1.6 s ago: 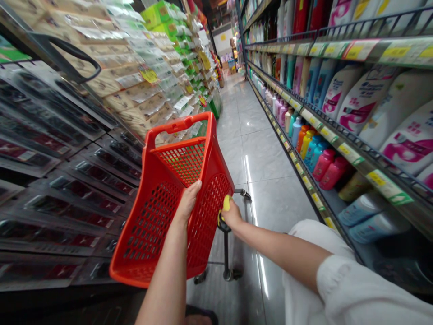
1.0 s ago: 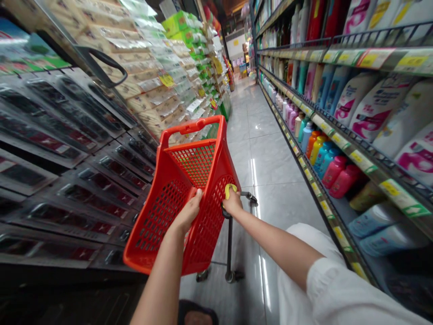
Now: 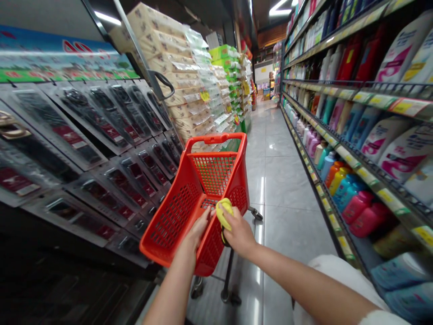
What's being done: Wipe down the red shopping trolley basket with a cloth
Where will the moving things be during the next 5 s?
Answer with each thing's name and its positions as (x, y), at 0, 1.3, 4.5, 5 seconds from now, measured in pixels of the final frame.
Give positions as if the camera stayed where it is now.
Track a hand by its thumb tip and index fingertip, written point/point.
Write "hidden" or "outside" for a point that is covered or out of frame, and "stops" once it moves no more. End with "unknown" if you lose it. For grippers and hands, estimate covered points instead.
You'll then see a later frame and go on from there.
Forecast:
red shopping trolley: hidden (201, 199) (210, 190) (209, 188)
yellow and black cloth: (224, 214) (215, 227) (236, 201) (235, 203)
right hand: (229, 228)/(220, 204) (225, 235)/(209, 226) (237, 219)/(231, 201) (232, 219)/(231, 198)

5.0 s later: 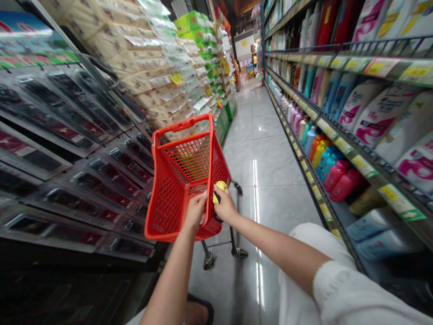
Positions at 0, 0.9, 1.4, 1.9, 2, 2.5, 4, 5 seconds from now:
yellow and black cloth: (219, 190) (217, 210) (209, 207) (208, 219) (209, 216) (209, 197) (218, 207) (216, 213)
left hand: (211, 193)/(215, 197) (210, 192)/(213, 196) (194, 188)/(210, 194) (185, 191)/(212, 192) (186, 192)/(214, 195) (183, 191)/(214, 197) (189, 189)/(216, 193) (189, 188)/(216, 192)
right hand: (217, 207)/(214, 187) (218, 231)/(210, 217) (218, 221)/(201, 206) (218, 229)/(202, 216) (218, 225)/(202, 215) (216, 210)/(205, 196) (221, 224)/(215, 214) (217, 227)/(212, 219)

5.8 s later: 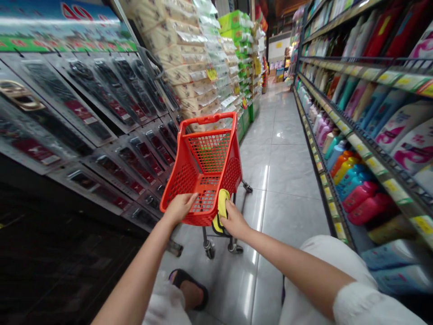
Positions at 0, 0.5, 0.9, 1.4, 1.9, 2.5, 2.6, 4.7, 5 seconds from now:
yellow and black cloth: (222, 209) (229, 212) (239, 218) (240, 220) (241, 223) (249, 189) (243, 180) (250, 194) (249, 196)
left hand: (200, 195)/(199, 204) (195, 204)/(188, 217) (214, 208)/(207, 216) (217, 206)/(215, 215) (217, 204)/(214, 215) (229, 208)/(222, 226) (229, 210)/(222, 227) (236, 194)/(237, 201) (233, 200)/(231, 217)
right hand: (223, 220)/(218, 209) (228, 220)/(224, 206) (239, 221)/(238, 211) (244, 221)/(241, 209) (245, 225)/(241, 210) (257, 201)/(244, 193) (252, 187)/(240, 184) (252, 210)/(243, 196) (253, 206)/(241, 197)

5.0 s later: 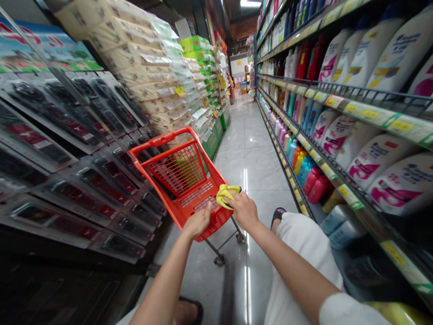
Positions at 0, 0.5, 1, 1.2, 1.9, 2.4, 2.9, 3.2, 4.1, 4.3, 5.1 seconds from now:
red shopping trolley: (186, 183) (182, 183) (182, 181) (182, 182) (183, 183) (181, 189) (171, 191) (166, 193) (157, 196) (162, 195) (166, 193)
yellow and black cloth: (227, 196) (224, 185) (230, 201) (229, 213) (221, 226) (239, 219) (236, 215) (238, 188) (236, 200) (239, 187) (233, 174)
left hand: (213, 202)/(213, 219) (211, 201)/(210, 219) (213, 201)/(210, 218) (214, 200)/(211, 213) (223, 193)/(224, 206) (203, 203)/(199, 214) (205, 205)/(197, 219) (208, 205)/(201, 217) (206, 204)/(202, 215) (208, 204)/(203, 214) (210, 203)/(204, 214)
right hand: (231, 204)/(220, 199) (232, 198)/(221, 186) (233, 208)/(228, 197) (228, 217)/(225, 207) (223, 228)/(218, 217) (239, 214)/(236, 209) (236, 216)/(231, 206) (236, 198)/(232, 184) (234, 201)/(237, 191) (237, 190)/(239, 182) (232, 175)/(231, 174)

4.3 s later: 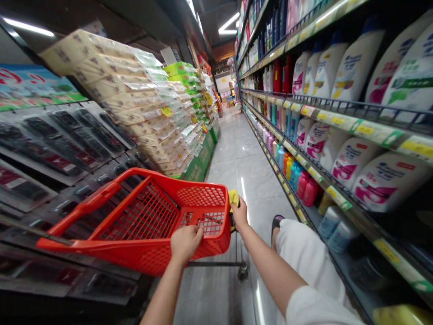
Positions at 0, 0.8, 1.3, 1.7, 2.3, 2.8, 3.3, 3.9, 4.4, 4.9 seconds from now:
red shopping trolley: (152, 222) (156, 219) (155, 217) (157, 214) (158, 214) (156, 217) (152, 219) stops
yellow and black cloth: (233, 201) (225, 189) (232, 237) (233, 205) (235, 202) (233, 203) (234, 225) (233, 219) (232, 198) (232, 218)
right hand: (232, 205)/(233, 197) (224, 190)/(223, 189) (232, 223)/(230, 215) (230, 195)/(227, 193) (234, 200)/(234, 192) (231, 201)/(230, 191) (230, 218)/(228, 207) (235, 214)/(235, 202) (229, 195)/(230, 194) (230, 231)/(233, 211)

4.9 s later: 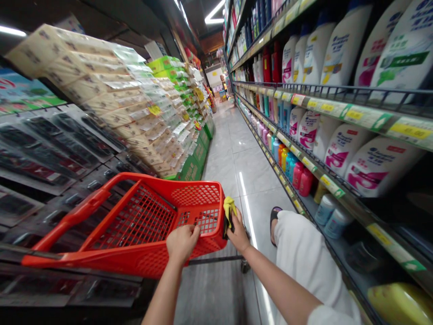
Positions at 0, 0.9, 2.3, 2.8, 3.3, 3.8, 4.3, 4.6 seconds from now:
red shopping trolley: (142, 226) (142, 227) (146, 221) (144, 223) (141, 228) (142, 231) (133, 236) (136, 234)
yellow and black cloth: (229, 215) hidden (230, 195) (233, 229) (237, 216) (219, 185) (235, 218) (235, 203)
left hand: (197, 226)/(196, 237) (194, 227)/(193, 240) (196, 228)/(194, 240) (200, 222)/(199, 234) (203, 218)/(202, 229) (206, 224)/(204, 235) (206, 216)/(203, 228) (206, 220)/(202, 233)

